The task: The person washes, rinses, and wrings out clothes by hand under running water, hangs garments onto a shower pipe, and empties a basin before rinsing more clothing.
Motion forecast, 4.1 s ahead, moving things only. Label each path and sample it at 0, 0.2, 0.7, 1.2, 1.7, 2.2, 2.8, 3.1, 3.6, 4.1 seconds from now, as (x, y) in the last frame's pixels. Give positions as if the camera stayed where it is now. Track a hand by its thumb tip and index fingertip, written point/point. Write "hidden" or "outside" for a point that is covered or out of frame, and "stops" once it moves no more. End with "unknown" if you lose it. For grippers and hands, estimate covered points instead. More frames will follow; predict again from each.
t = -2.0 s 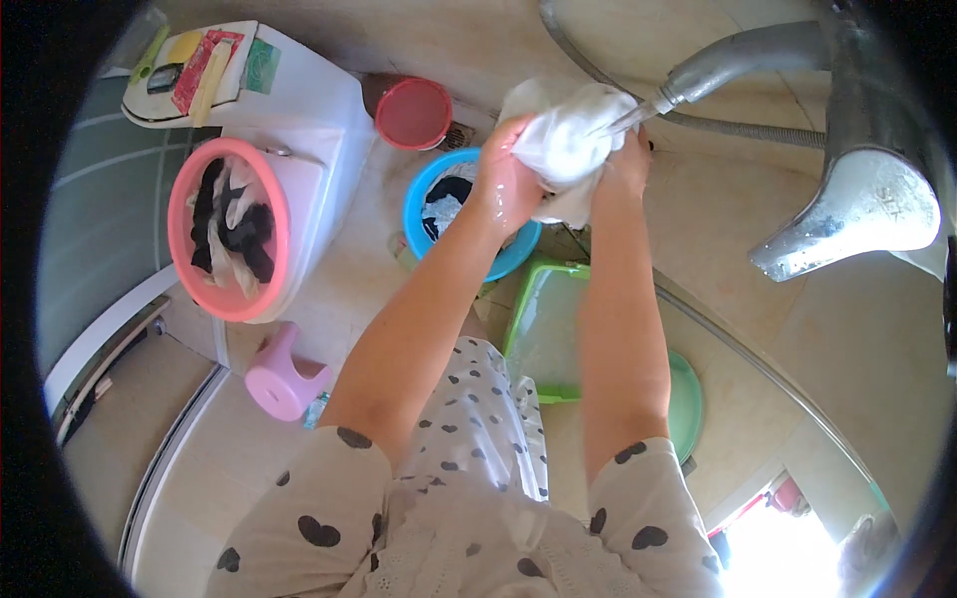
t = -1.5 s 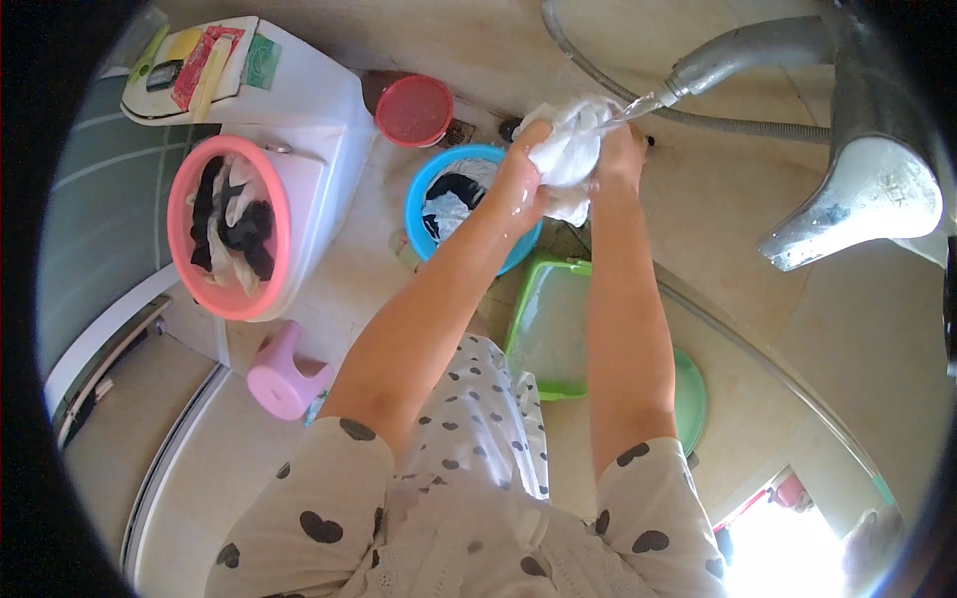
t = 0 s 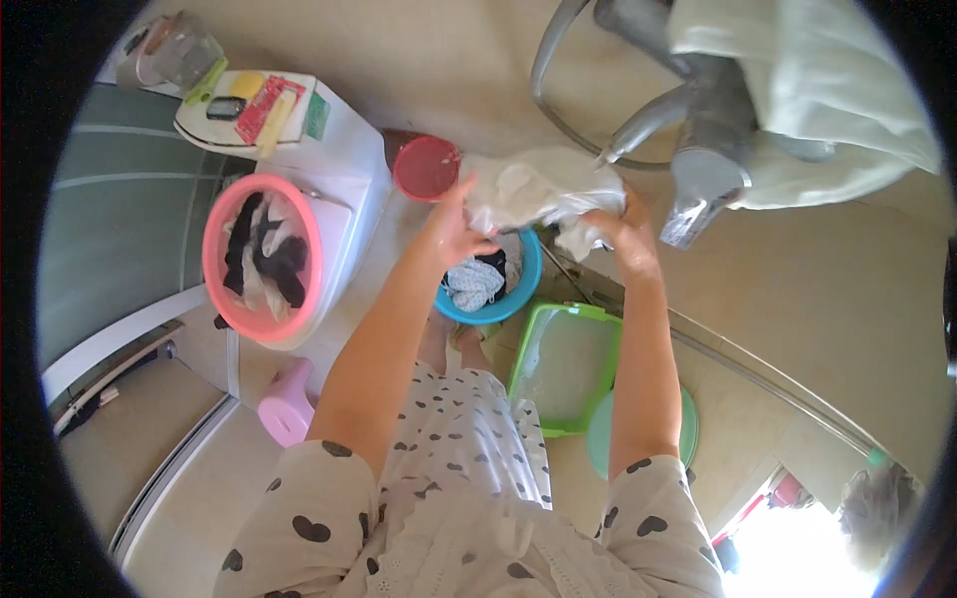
white ribbed garment: (541, 191) (536, 203) (492, 219) outside (734, 35) stops
white polka-dot garment: (473, 283) (473, 283) (473, 283) (473, 283) (473, 283) (473, 283) (473, 283) (471, 260) (524, 240) (529, 230)
left hand: (479, 173)/(491, 193) (494, 255)/(445, 184) (453, 220)/(470, 177) unknown
right hand: (587, 215)/(596, 181) (553, 204)/(572, 167) (563, 301)/(578, 199) unknown

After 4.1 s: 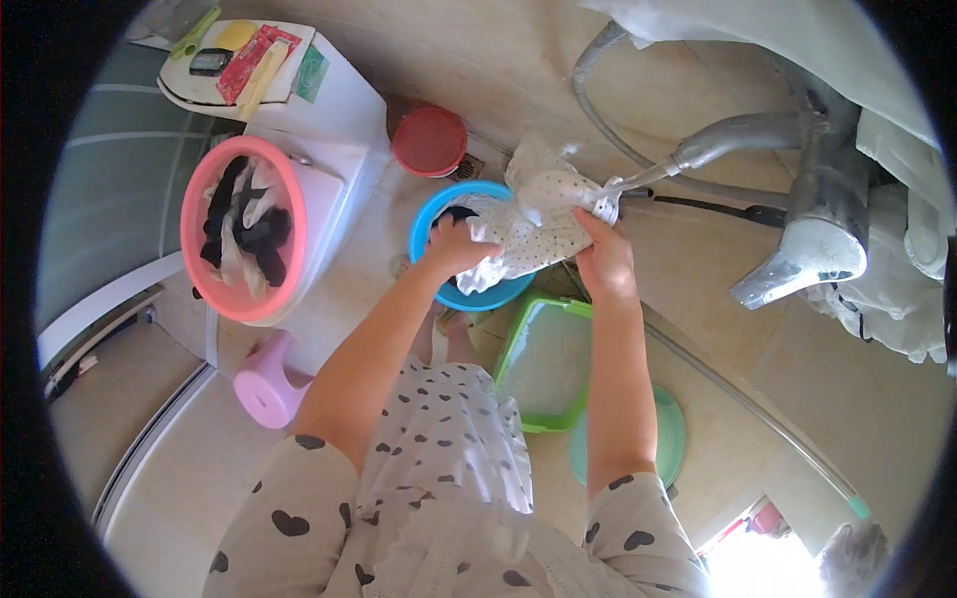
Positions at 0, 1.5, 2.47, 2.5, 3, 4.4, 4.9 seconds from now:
white polka-dot garment: (538, 220) (591, 174) (598, 179) (598, 180) (597, 172) (568, 189) (563, 227)
left hand: (482, 259)/(458, 220) (594, 146)/(599, 170) (606, 151)/(594, 184) (613, 154)/(594, 184) (598, 147)/(602, 170) (592, 222)/(597, 197) (600, 267)/(600, 246)
right hand: (580, 209)/(577, 193) (631, 159)/(601, 182) (634, 161)/(615, 170) (634, 160)/(616, 170) (610, 163)/(601, 176) (609, 199)/(634, 168) (582, 174)/(585, 177)

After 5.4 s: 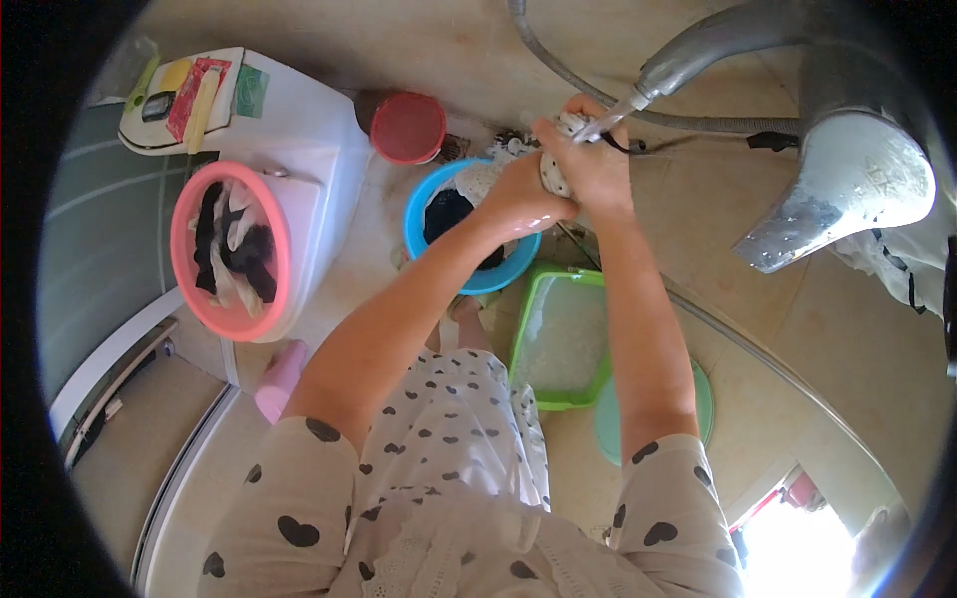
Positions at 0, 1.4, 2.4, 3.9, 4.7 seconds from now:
white polka-dot garment: (559, 161) (570, 144) (589, 152) (561, 152) (578, 153)
left hand: (572, 205)/(565, 184) (564, 184)/(569, 152) (611, 201)/(582, 187) (565, 232)/(547, 223) (571, 178)/(544, 134)
right hand: (546, 130)/(566, 112) (644, 176)/(638, 154) (579, 95)/(597, 100) (529, 151)/(538, 121) (589, 174)/(606, 164)

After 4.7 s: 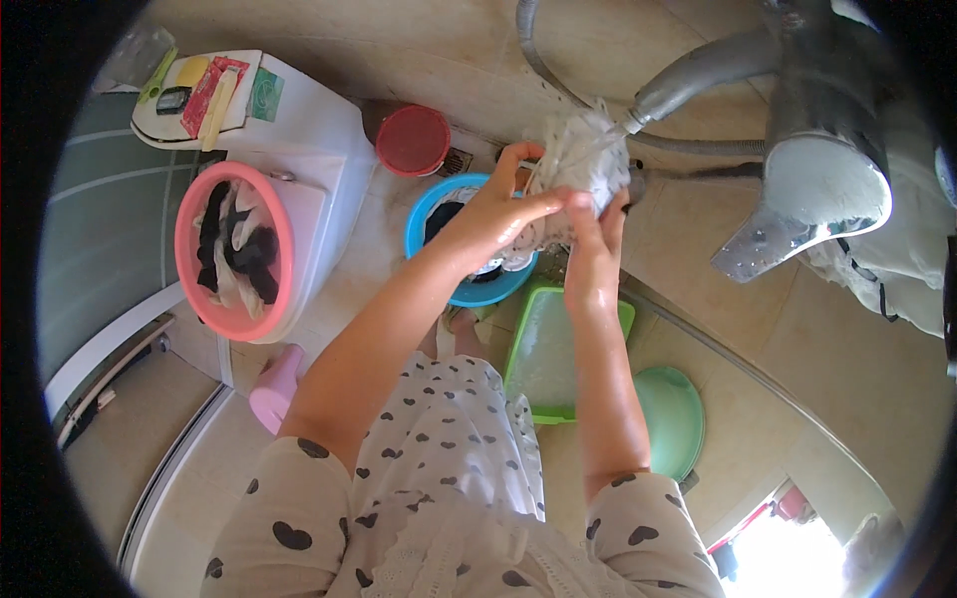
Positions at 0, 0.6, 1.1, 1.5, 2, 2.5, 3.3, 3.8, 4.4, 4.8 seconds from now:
white polka-dot garment: (577, 172) (542, 155) (544, 181) (550, 156) (561, 172) (556, 188) (548, 192) (544, 199) (555, 181) (532, 190)
left hand: (570, 196)/(546, 152) (503, 124)/(547, 133) (536, 138)/(584, 155) (560, 120)/(588, 138) (527, 97)/(591, 125) (478, 138)/(524, 159) (533, 190)/(570, 186) (502, 122)/(568, 159) (539, 135)/(564, 147) (512, 141)/(535, 140)
right hand: (587, 192)/(604, 183) (525, 178)/(544, 176) (564, 126)/(577, 123) (579, 125)/(565, 136) (608, 131)/(591, 121) (554, 205)/(562, 173) (582, 217)/(564, 213) (592, 160)/(583, 144) (589, 115)/(573, 126) (603, 215)/(578, 204)

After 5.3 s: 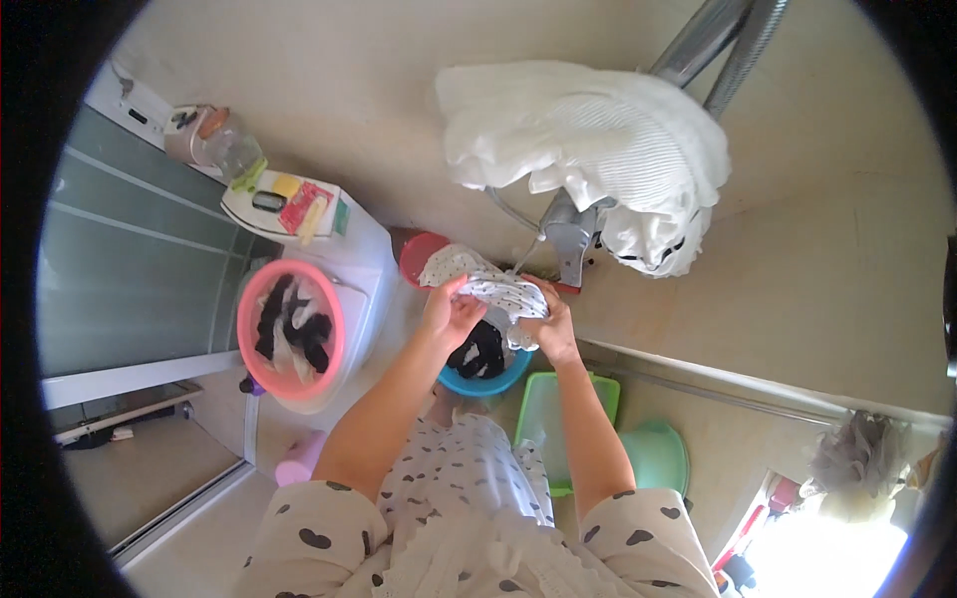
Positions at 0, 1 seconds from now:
white polka-dot garment: (490, 292) (498, 344)
left hand: (456, 273)/(470, 271) (434, 286)/(508, 300)
right hand: (517, 319)/(521, 283) (559, 320)/(516, 289)

